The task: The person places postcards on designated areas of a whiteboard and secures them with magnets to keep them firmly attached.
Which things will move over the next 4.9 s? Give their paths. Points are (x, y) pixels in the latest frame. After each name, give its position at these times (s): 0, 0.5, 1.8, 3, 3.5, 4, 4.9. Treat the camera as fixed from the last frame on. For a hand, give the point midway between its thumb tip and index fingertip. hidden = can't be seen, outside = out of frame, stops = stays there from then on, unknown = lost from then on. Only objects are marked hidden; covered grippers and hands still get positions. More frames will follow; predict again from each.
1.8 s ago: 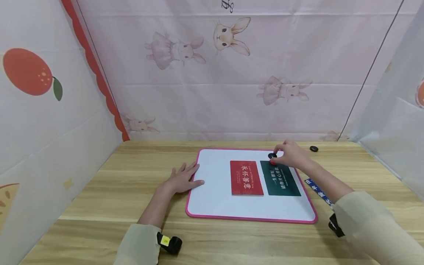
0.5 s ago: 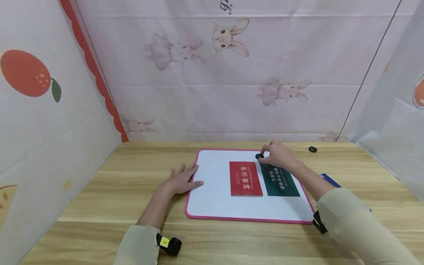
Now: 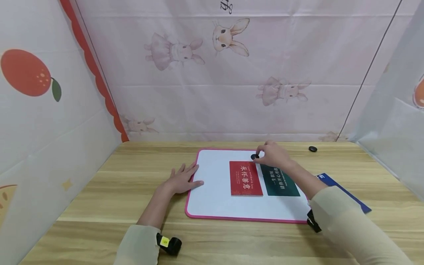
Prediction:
black round magnet: (254, 157) (249, 157) (243, 160) stops
right hand: (252, 159) (247, 159) (241, 162) (241, 160) (254, 150) (277, 152) (303, 163)

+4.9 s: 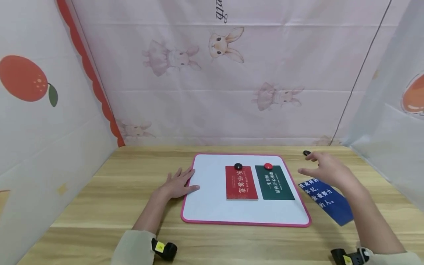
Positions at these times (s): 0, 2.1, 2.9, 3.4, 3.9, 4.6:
blue postcard: (327, 201) hidden (330, 199) (328, 192) (323, 185) (321, 186)

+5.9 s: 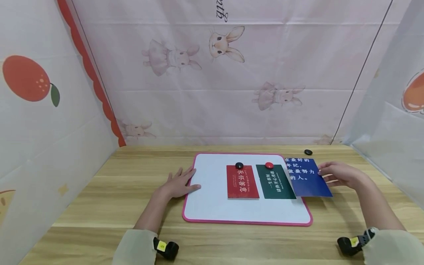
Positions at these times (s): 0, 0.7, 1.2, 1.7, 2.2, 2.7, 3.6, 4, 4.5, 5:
blue postcard: (307, 177) (297, 174) (291, 173) (283, 171) (276, 170) (268, 167) (253, 167) (246, 167) (239, 169) (231, 171)
right hand: (314, 173) (304, 169) (297, 168) (289, 165) (282, 164) (274, 161) (261, 159) (254, 160) (247, 161) (239, 162)

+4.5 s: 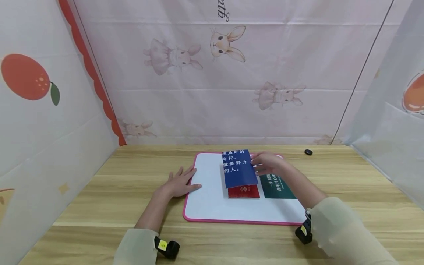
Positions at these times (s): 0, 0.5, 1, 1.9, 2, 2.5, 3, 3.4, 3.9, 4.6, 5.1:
blue postcard: (239, 169) (231, 170) (227, 170) (221, 173) (221, 173) (218, 175) (214, 177) (211, 178) stops
right hand: (247, 160) (240, 161) (236, 162) (229, 164) (229, 165) (226, 167) (224, 169) (220, 170) stops

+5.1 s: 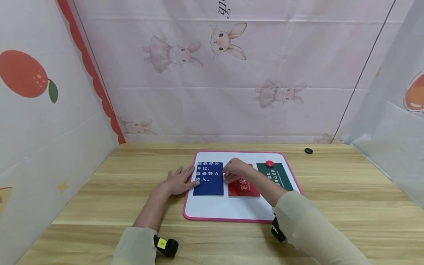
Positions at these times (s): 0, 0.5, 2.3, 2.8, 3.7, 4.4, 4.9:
right hand: (220, 170) (222, 167) (302, 147) (310, 149) (305, 154) (307, 154) (308, 157)

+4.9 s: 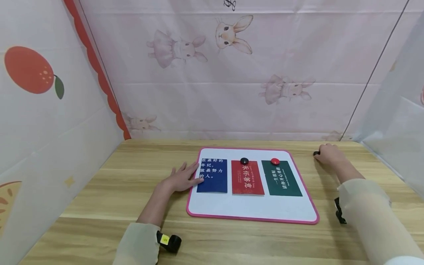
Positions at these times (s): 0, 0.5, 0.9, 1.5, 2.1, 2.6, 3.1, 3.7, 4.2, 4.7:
black round magnet: (316, 153) (318, 154) (317, 153) (313, 153) (308, 154) (303, 153) (298, 152) (293, 153) (287, 153) (283, 153)
right hand: (315, 155) (315, 156) (313, 155) (310, 155) (305, 156) (300, 155) (294, 154) (290, 156) (284, 156) (279, 156)

